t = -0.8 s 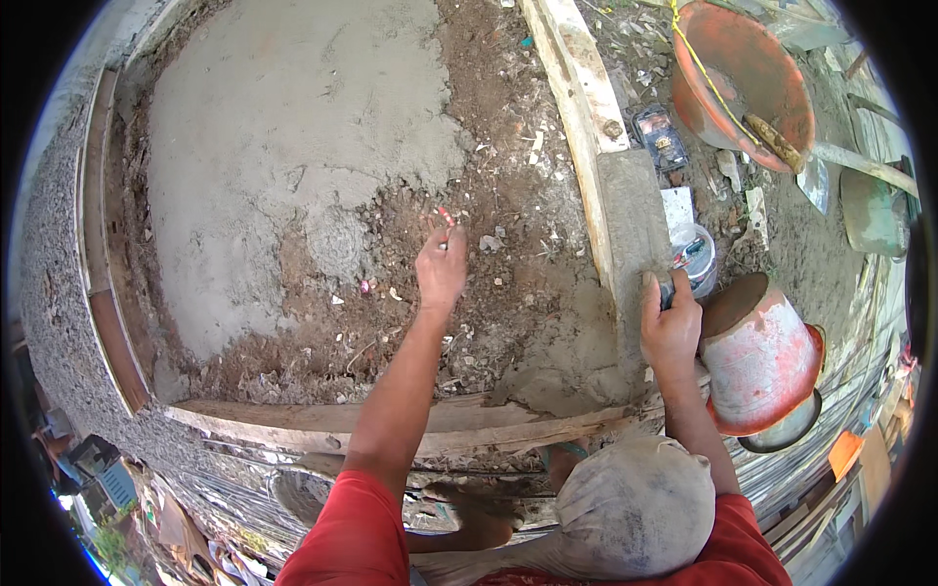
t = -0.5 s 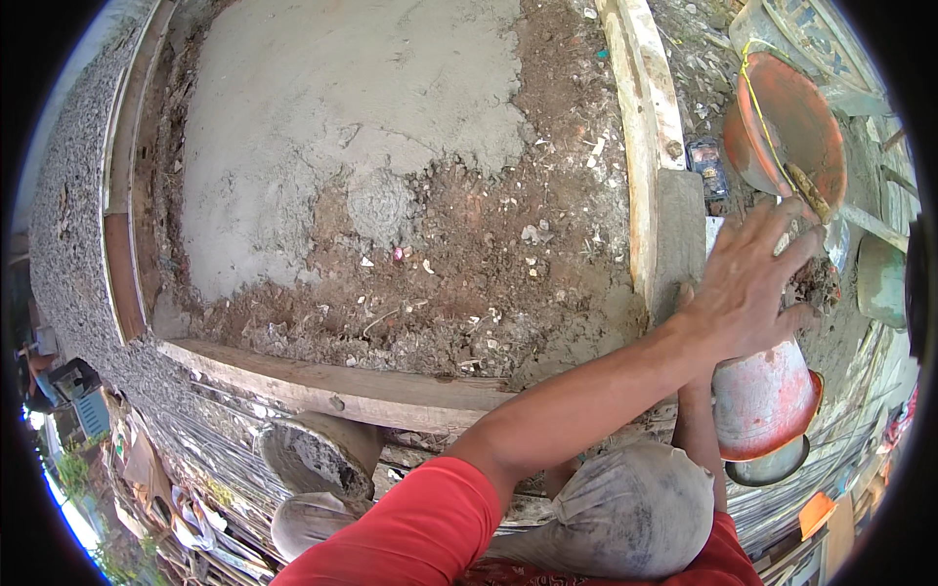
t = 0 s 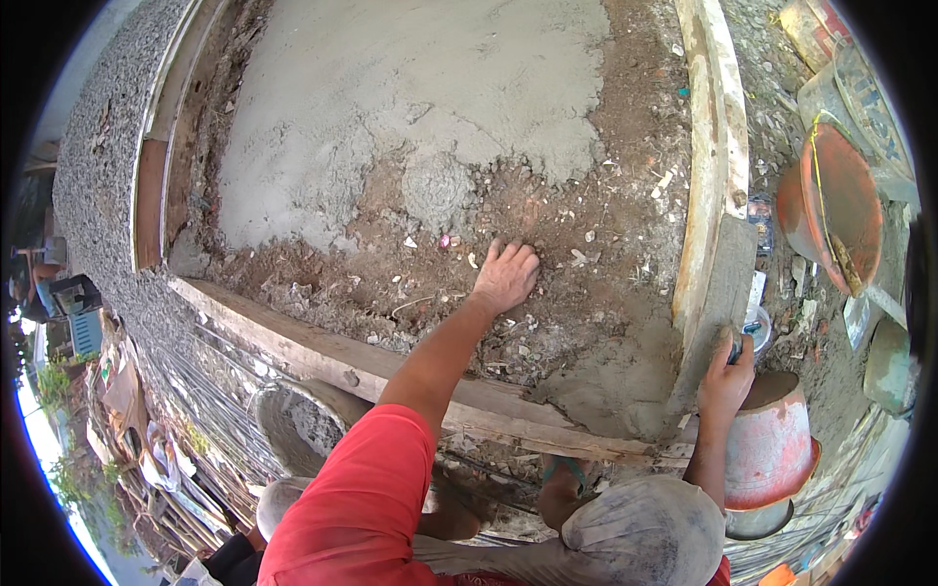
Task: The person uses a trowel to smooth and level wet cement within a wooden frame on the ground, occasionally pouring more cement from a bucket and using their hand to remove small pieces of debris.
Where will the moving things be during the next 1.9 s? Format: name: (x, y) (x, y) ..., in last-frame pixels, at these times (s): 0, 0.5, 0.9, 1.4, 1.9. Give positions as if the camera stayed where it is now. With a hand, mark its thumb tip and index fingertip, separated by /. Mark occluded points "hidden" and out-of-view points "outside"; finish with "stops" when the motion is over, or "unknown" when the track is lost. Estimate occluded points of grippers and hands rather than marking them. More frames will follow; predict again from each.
flat rectangular cement trowel: (717, 311) (718, 311) (719, 271) (577, 226) (461, 182)
grey bucket of wet cement: (308, 425) (308, 425) (308, 425) (308, 425) (359, 427)
left hand: (536, 273)/(533, 262) (528, 260)/(516, 252) (791, 255)/(774, 230) (230, 350)/(220, 336) (287, 469)/(303, 456)
right hand: (728, 334)/(740, 328) (729, 329)/(737, 326) (724, 317)/(736, 313) (594, 248)/(610, 230) (446, 170)/(470, 176)

